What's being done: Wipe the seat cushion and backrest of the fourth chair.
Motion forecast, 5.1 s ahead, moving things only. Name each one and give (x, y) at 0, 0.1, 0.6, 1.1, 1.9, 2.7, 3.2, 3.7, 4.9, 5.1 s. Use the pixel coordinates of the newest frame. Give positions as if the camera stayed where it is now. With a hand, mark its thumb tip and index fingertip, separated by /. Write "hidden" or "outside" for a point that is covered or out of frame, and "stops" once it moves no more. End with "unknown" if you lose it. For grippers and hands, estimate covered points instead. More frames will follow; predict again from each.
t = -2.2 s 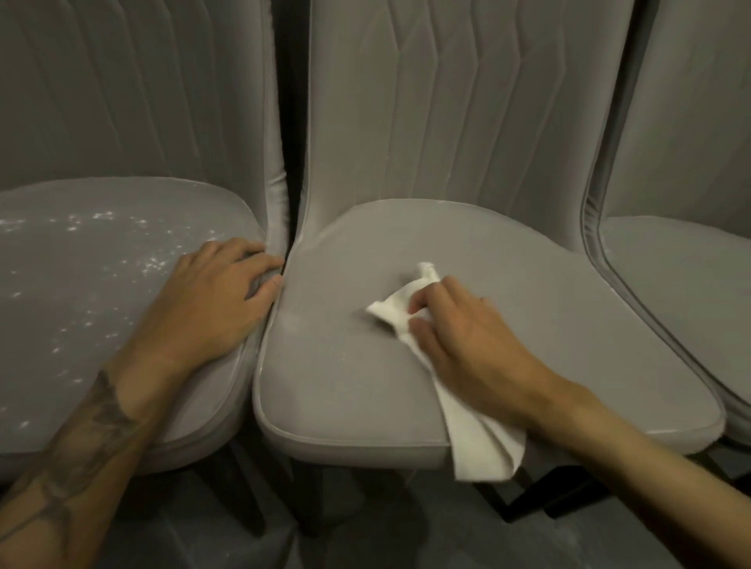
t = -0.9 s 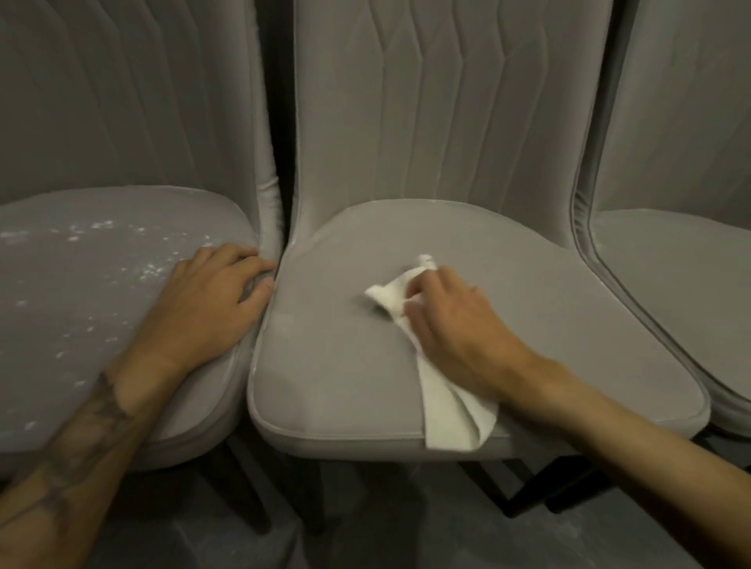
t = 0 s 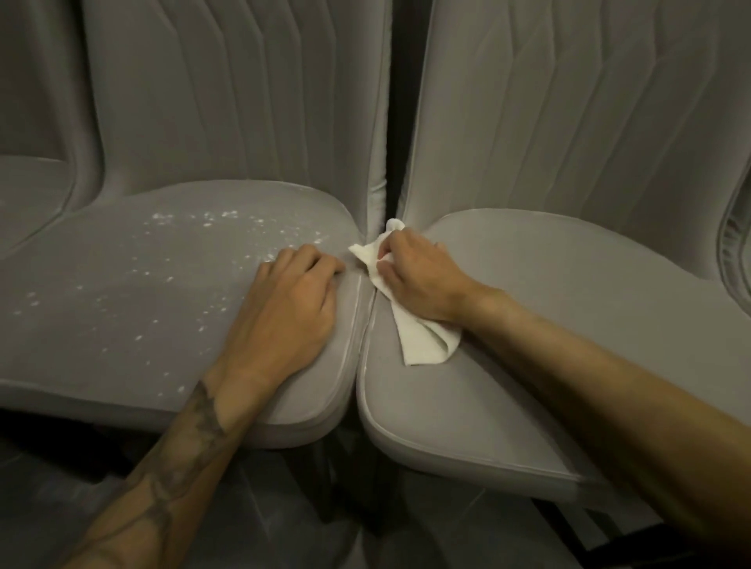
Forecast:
white cleaning cloth: (394, 296) (385, 334) (385, 417) (390, 438) (482, 467) (457, 442) (649, 469) outside (587, 250) (561, 244)
left hand: (329, 279)/(340, 272) (329, 283)/(340, 274) (326, 282)/(336, 270) (326, 278)/(338, 266) (328, 278)/(338, 267) (332, 279)/(338, 272) (332, 281)/(336, 275) (334, 279)/(336, 273) (385, 259)/(373, 256) (386, 260)/(373, 254)
right hand: (383, 256)/(387, 253) (370, 295)/(371, 289) (366, 375)/(366, 368) (371, 386)/(373, 383) (484, 446)/(485, 447) (462, 421)/(472, 420) (642, 444)/(639, 446) outside (617, 233)/(622, 227) (580, 222)/(580, 216)

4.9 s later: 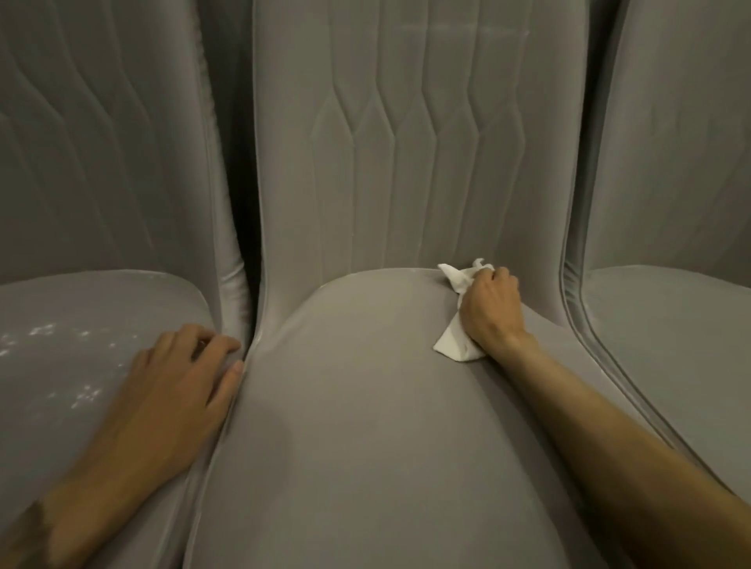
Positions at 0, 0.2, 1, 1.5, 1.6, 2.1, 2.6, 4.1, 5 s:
white cleaning cloth: (460, 305) (437, 301) (397, 289) (395, 289) (401, 292) (368, 292) (308, 326) (250, 447) (451, 147)
left hand: (236, 367)/(231, 357) (237, 367)/(231, 354) (251, 332)/(236, 336) (248, 333)/(236, 339) (246, 331)/(237, 337) (243, 335)/(237, 338) (232, 341)/(237, 336) (225, 317)/(230, 309) (299, 143)/(259, 89)
right hand: (480, 288)/(486, 279) (448, 280)/(450, 272) (413, 273)/(409, 263) (410, 278)/(404, 266) (418, 282)/(407, 268) (387, 271)/(383, 263) (316, 308)/(308, 300) (256, 406)/(229, 402) (463, 140)/(464, 119)

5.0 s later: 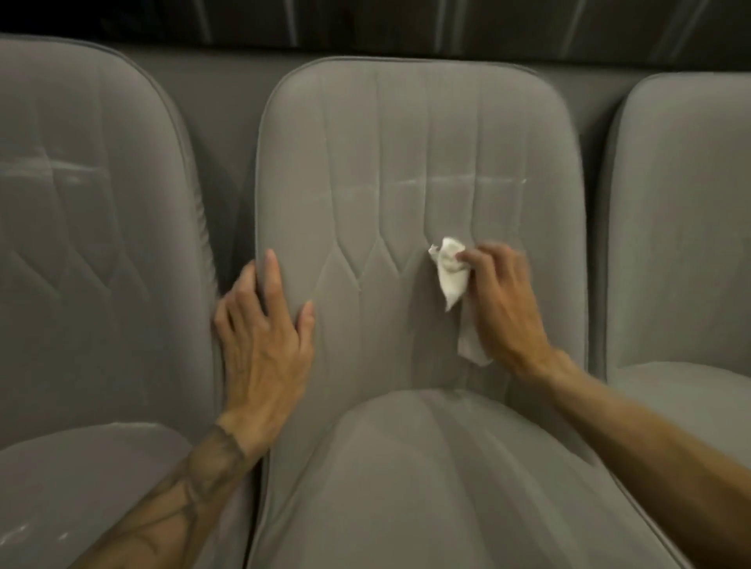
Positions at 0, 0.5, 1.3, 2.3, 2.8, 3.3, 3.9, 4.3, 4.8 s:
white cleaning cloth: (458, 285) (501, 205) (507, 198) (502, 275) (487, 358) (475, 392) (482, 180) (467, 164) (461, 125)
left hand: (303, 300)/(261, 255) (298, 257)/(256, 208) stops
right hand: (469, 278)/(468, 258) (507, 197)/(513, 178) (519, 189)/(532, 179) (508, 269)/(516, 251) (501, 354)/(495, 334) (493, 382)/(483, 369) (493, 164)/(506, 151) (475, 153)/(486, 139) (467, 113)/(485, 108)

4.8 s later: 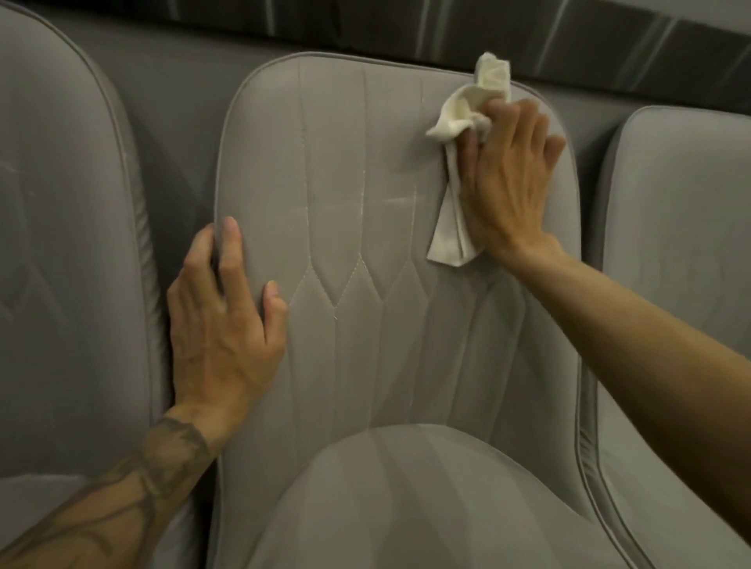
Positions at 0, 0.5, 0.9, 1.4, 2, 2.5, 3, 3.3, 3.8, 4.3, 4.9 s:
white cleaning cloth: (459, 141) (447, 143) (451, 149) (447, 147) (402, 322) (390, 355) (410, 176) (413, 190) (406, 193) (411, 193) (396, 198)
right hand: (467, 128)/(485, 125) (461, 134)/(479, 131) (460, 137)/(478, 128) (463, 139)/(483, 126) (407, 318)/(417, 301) (394, 351)/(403, 333) (424, 158)/(436, 151) (423, 172)/(423, 168) (413, 167)/(416, 124) (408, 175)/(433, 134) (392, 200)/(425, 162)

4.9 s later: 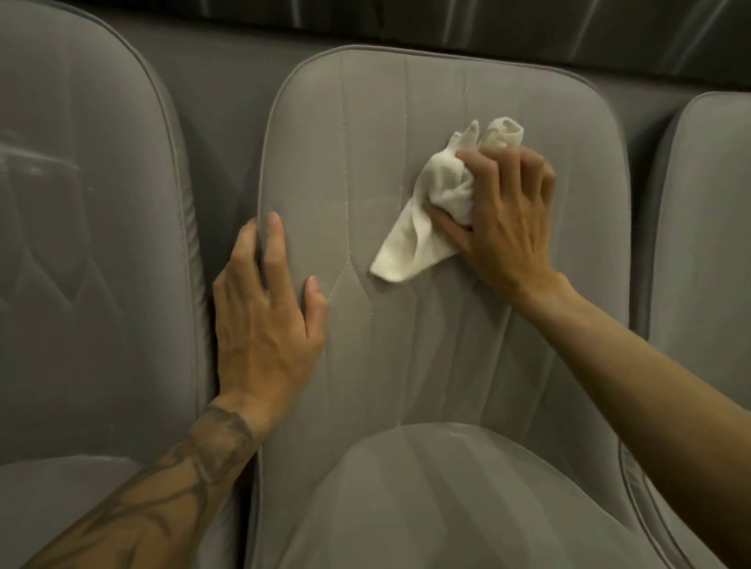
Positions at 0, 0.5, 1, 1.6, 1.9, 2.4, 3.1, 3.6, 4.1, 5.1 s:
white cleaning cloth: (438, 195) (486, 158) (437, 172) (436, 137) (423, 186) (426, 160) (389, 218) (380, 311) (361, 378) (352, 196)
left hand: (306, 277)/(261, 218) (305, 276)/(262, 218) (307, 277)/(261, 217) (306, 276)/(262, 216) (307, 279)/(264, 219) (306, 277)/(262, 218) (306, 276)/(263, 219) (305, 276)/(262, 216) (304, 277)/(261, 218) (274, 279)/(250, 213)
right hand: (434, 197)/(468, 157) (502, 158)/(534, 132) (432, 204)/(444, 179) (444, 114)/(461, 98) (412, 193)/(430, 174) (426, 166)/(445, 155) (385, 238)/(399, 219) (375, 325)/(386, 309) (358, 387)/(357, 371) (352, 203)/(363, 192)

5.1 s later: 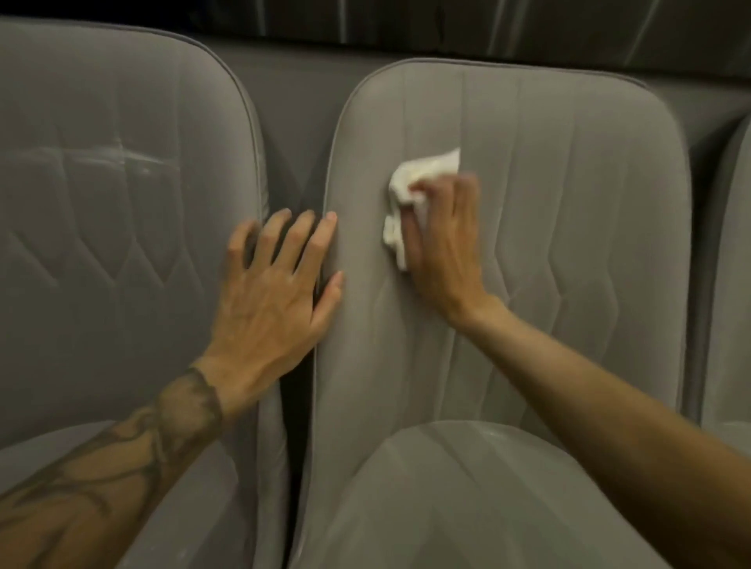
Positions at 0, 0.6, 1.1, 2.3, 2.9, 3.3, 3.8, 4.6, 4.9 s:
white cleaning cloth: (408, 197) (385, 108) (316, 204) (337, 168) (313, 321) (296, 515) (331, 541) (516, 448) (514, 441)
left hand: (335, 270)/(317, 210) (327, 269)/(308, 213) (314, 264)/(307, 236) (275, 487)/(259, 417) (266, 492)/(259, 424) (263, 504)/(261, 427) (261, 507)/(263, 429) (264, 495)/(265, 429) (264, 496)/(264, 429)
right hand: (408, 203)/(418, 193) (385, 110)/(398, 94) (322, 222)/(326, 201) (329, 176)/(347, 160) (312, 338)/(325, 315) (289, 531)/(300, 504) (332, 537)/(343, 518) (522, 437)/(535, 432) (511, 436)/(518, 425)

